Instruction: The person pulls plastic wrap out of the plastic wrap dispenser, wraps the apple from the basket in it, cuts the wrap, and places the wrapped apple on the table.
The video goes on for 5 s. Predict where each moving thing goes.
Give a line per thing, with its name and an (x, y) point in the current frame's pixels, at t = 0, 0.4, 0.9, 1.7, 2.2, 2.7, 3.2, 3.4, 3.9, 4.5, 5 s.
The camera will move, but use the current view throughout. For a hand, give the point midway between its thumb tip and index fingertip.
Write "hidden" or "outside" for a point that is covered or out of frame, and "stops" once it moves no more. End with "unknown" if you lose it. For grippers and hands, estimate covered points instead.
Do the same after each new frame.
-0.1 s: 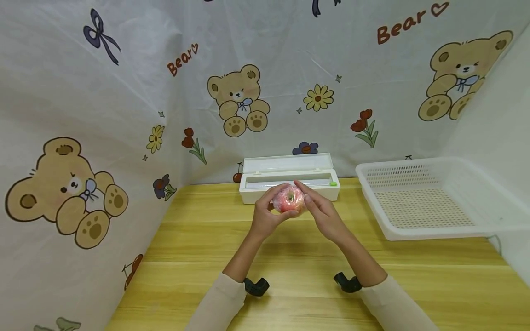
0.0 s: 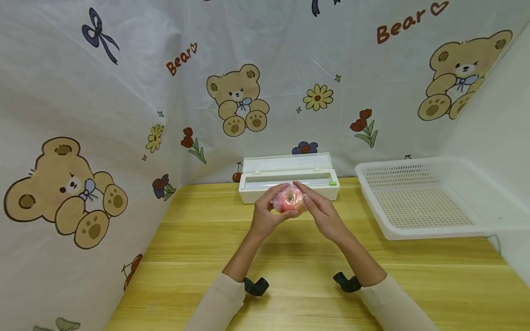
red apple in plastic wrap: (289, 200) (290, 200) (290, 198) (288, 197) (292, 200) (296, 201) (297, 202) (296, 204) (294, 212) (293, 221) (292, 226)
left hand: (296, 198) (296, 198) (296, 198) (293, 195) (295, 196) (293, 194) (290, 199) (290, 202) (289, 210) (288, 218) (288, 223)
right hand: (303, 190) (306, 190) (304, 191) (306, 191) (301, 199) (305, 201) (306, 202) (305, 204) (302, 213) (301, 222) (300, 226)

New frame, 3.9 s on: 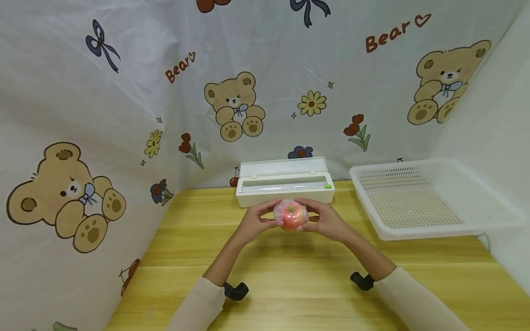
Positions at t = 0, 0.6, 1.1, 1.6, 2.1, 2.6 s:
red apple in plastic wrap: (291, 214) (290, 223) (289, 229) (288, 231) (289, 231) hidden
left hand: (286, 212) (285, 221) (285, 226) stops
right hand: (298, 215) (297, 224) stops

